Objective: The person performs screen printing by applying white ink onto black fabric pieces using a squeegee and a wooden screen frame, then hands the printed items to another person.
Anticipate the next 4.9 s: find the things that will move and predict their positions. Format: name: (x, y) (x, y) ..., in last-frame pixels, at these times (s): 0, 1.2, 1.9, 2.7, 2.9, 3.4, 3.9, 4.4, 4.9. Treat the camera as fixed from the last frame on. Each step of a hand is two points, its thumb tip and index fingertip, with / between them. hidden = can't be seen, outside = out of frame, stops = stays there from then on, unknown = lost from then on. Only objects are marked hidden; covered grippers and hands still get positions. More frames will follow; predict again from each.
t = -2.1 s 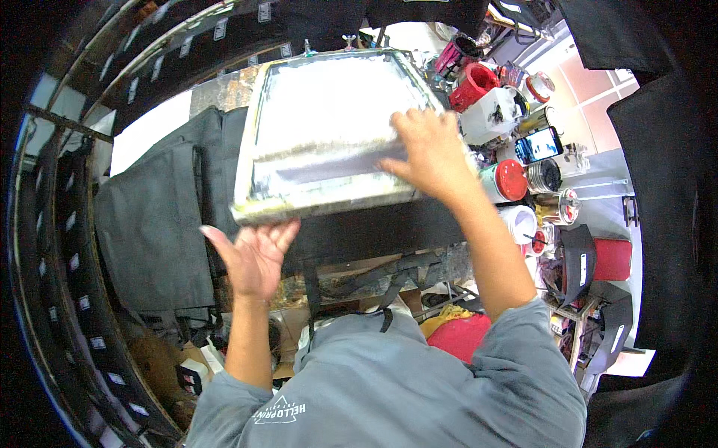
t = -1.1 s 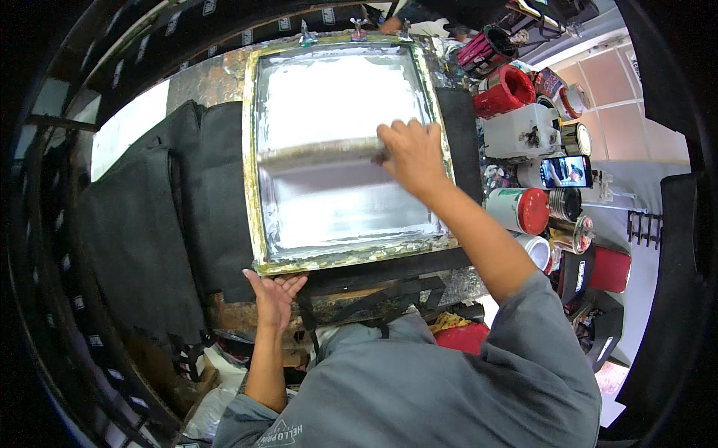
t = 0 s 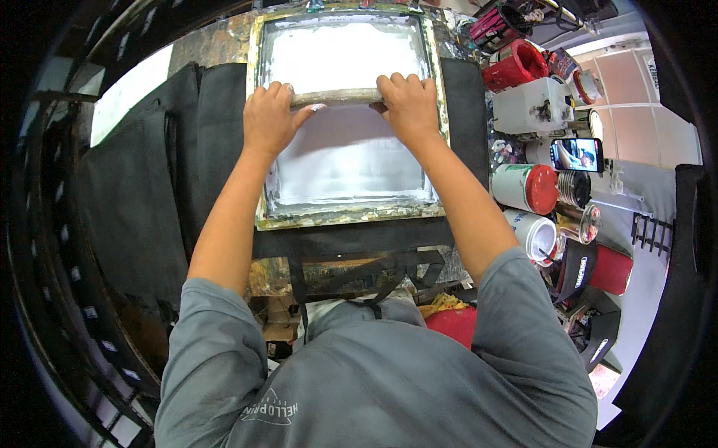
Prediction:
wooden screen printing frame: (348, 114) (348, 114) (360, 68) (335, 38) (345, 28) (349, 30) stops
wooden squeegee: (340, 99) (341, 204) (337, 6) (346, 4) (356, 4) (362, 9) (352, 15) (349, 19) (357, 19)
black fabric tote bag: (350, 239) (350, 239) (327, 174) (133, 183) (139, 176) stops
left hand: (313, 108)/(286, 102) (280, 220)/(250, 199) (222, 193)/(202, 191) (163, 195)/(157, 191) (310, 278)/(301, 253) (319, 267)/(306, 235) stops
right hand: (386, 102)/(384, 90) (361, 213)/(388, 189) (371, 1)/(443, 6) (436, 2)/outside (436, 10)/(480, 7) (440, 14)/(485, 11) (436, 18)/(484, 19) (437, 21)/(484, 24) (442, 19)/(488, 25)

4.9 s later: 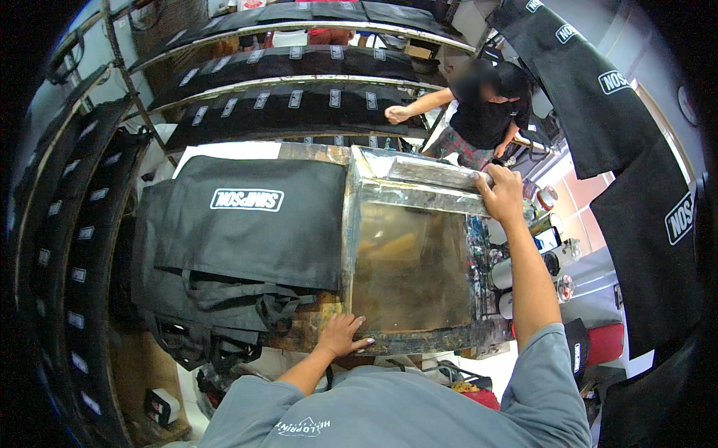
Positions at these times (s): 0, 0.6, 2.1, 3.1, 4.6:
wooden screen printing frame: (422, 181) (424, 184) (410, 175) (396, 169) (402, 157)
wooden squeegee: (439, 175) (439, 173) (435, 154) (434, 135) (440, 142)
black fabric tote bag: hidden hidden (368, 268) (385, 264) (399, 260)
left hand: (369, 342)/(361, 318) (371, 342)/(363, 318) (450, 292)/(439, 277) (399, 231)/(378, 199) (431, 321)/(419, 287)
right hand: (473, 177)/(488, 177) (476, 177)/(489, 177) (468, 158)/(483, 163) (471, 135)/(486, 146) (475, 139)/(485, 149)

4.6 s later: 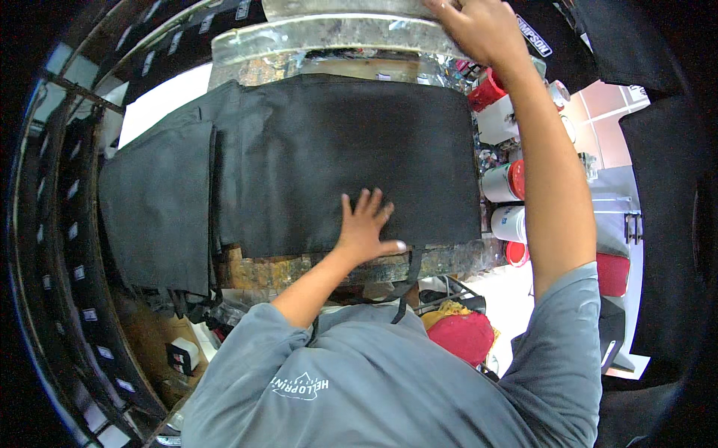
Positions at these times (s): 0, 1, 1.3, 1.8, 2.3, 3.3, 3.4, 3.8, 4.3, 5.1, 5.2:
wooden screen printing frame: (342, 39) (364, 126) (365, 126) (362, 126) (362, 126) (362, 126) (362, 126) (362, 126) (343, 69) (357, 57) (356, 56)
wooden squeegee: (365, 6) (353, 158) (354, 119) (362, 78) (353, 106) (361, 171) (360, 181) (362, 185) (354, 41) (365, 36) (362, 36)
black fabric tote bag: (353, 168) (363, 232) (363, 232) (363, 232) (363, 232) (363, 232) (363, 232) (363, 232) (353, 177) (180, 168) (179, 176)
left hand: (401, 242)/(386, 199) (264, 212)/(304, 208) (264, 212)/(301, 212) (261, 205)/(311, 221) (335, 121)/(315, 109) (341, 191)/(321, 160) (326, 214)/(293, 166) (302, 227)/(276, 196) (266, 211)/(226, 204) (192, 142)/(177, 123) (312, 224)/(305, 208)
right hand: outside/(449, 11) (390, 171)/(394, 153) (386, 140)/(392, 122) (391, 95)/(399, 74) (391, 108)/(381, 93) (398, 181)/(396, 162) (393, 187)/(394, 167) (396, 198)/(398, 176) (405, 43)/(443, 45) (414, 37)/(447, 42) (414, 39)/(447, 43)

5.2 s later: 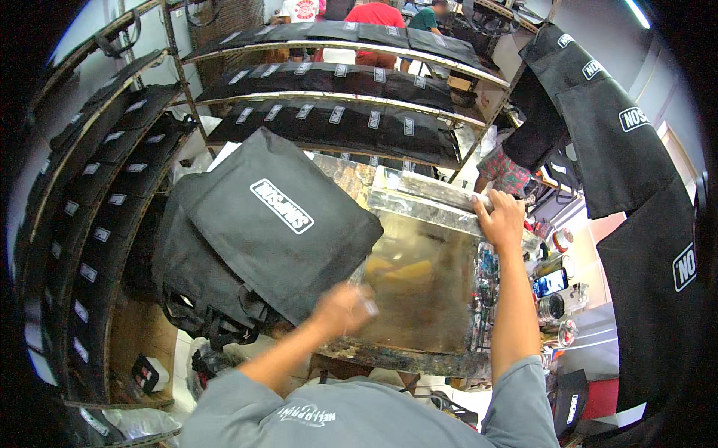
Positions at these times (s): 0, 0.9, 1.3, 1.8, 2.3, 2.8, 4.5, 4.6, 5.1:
wooden screen printing frame: (430, 199) (438, 196) (441, 187) (442, 192) (438, 195) (443, 190) (431, 197) stops
wooden squeegee: (442, 189) (449, 185) (452, 176) (453, 180) (453, 180) (465, 175) (442, 182) stops
black fabric tote bag: (218, 248) (218, 248) (218, 248) (218, 248) (218, 248) (218, 248) (233, 243) (226, 233) (338, 282)
left hand: (370, 308)/(367, 295) (377, 367)/(380, 336) (378, 365)/(382, 334) (378, 365)/(382, 334) (379, 365)/(383, 335) (385, 365)/(388, 334) (245, 248)/(240, 245) (256, 249)/(255, 243) (419, 327)/(416, 305)
right hand: (472, 200)/(489, 203) (474, 190)/(493, 198) (478, 182)/(495, 190) (480, 185)/(495, 193) (484, 185)/(499, 191) (495, 182)/(505, 182) (470, 189)/(488, 195) stops

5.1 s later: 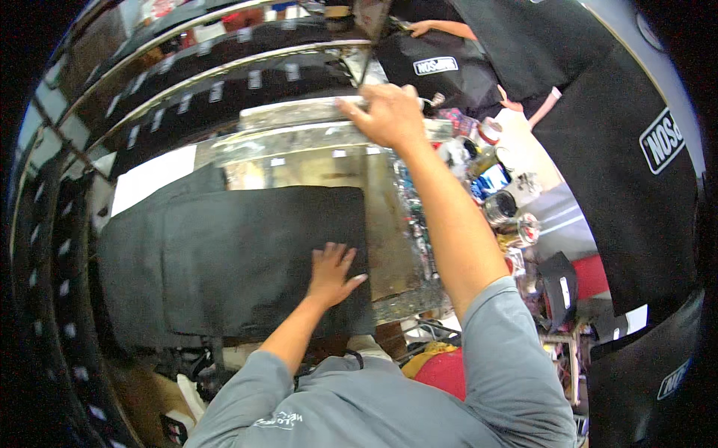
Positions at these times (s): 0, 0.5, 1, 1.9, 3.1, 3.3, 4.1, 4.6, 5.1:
wooden screen printing frame: (309, 137) (320, 132) (315, 134) (322, 141) (327, 195) (326, 193) (325, 196) stops
wooden squeegee: (309, 112) (308, 96) (307, 96) (311, 108) (329, 221) (332, 235) (316, 179) (317, 151) (315, 172)
black fabric tote bag: (258, 263) (313, 234) (318, 225) (337, 282) stops
left hand: (360, 276)/(348, 253) (388, 259)/(374, 223) (382, 240)/(362, 210) (288, 218)/(283, 194) (245, 269)/(284, 263) (247, 268)/(284, 263) (247, 272)/(286, 266) (251, 272)/(294, 283) (302, 206)/(286, 191)
right hand: (337, 107)/(368, 105) (335, 86)/(369, 88) (335, 88)/(370, 88) (341, 109)/(372, 106) (368, 231)/(368, 208) (370, 241)/(367, 220) (348, 189)/(349, 172) (347, 165)/(349, 142) (346, 176)/(343, 162)

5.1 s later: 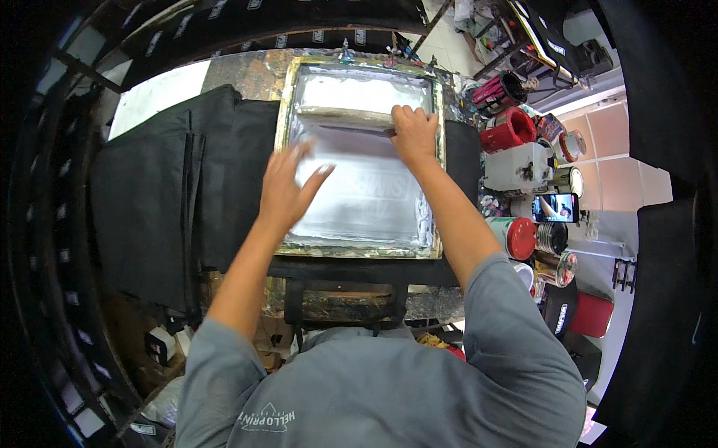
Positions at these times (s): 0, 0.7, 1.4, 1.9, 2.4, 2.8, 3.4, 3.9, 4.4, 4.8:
wooden screen printing frame: (361, 157) (361, 157) (361, 157) (361, 157) (361, 157) (353, 119) (366, 88) (373, 107) (385, 104) (386, 104)
wooden squeegee: (357, 119) (366, 133) (361, 194) (353, 217) (349, 232) (364, 118) (376, 72) (367, 90) (368, 84) (370, 84)
left hand: (328, 172)/(312, 146) (336, 139)/(318, 126) (330, 203)/(315, 189) (315, 243)/(285, 203) (289, 255)/(265, 229) (281, 233)/(231, 195) (266, 273)/(266, 277) stops
right hand: (394, 134)/(396, 117) (408, 146)/(408, 132) (408, 207)/(406, 191) (396, 226)/(402, 208) (391, 247)/(399, 225) (428, 139)/(467, 130) (444, 84)/(483, 95) (435, 95)/(473, 101) (439, 92)/(474, 97) (439, 91)/(475, 95)

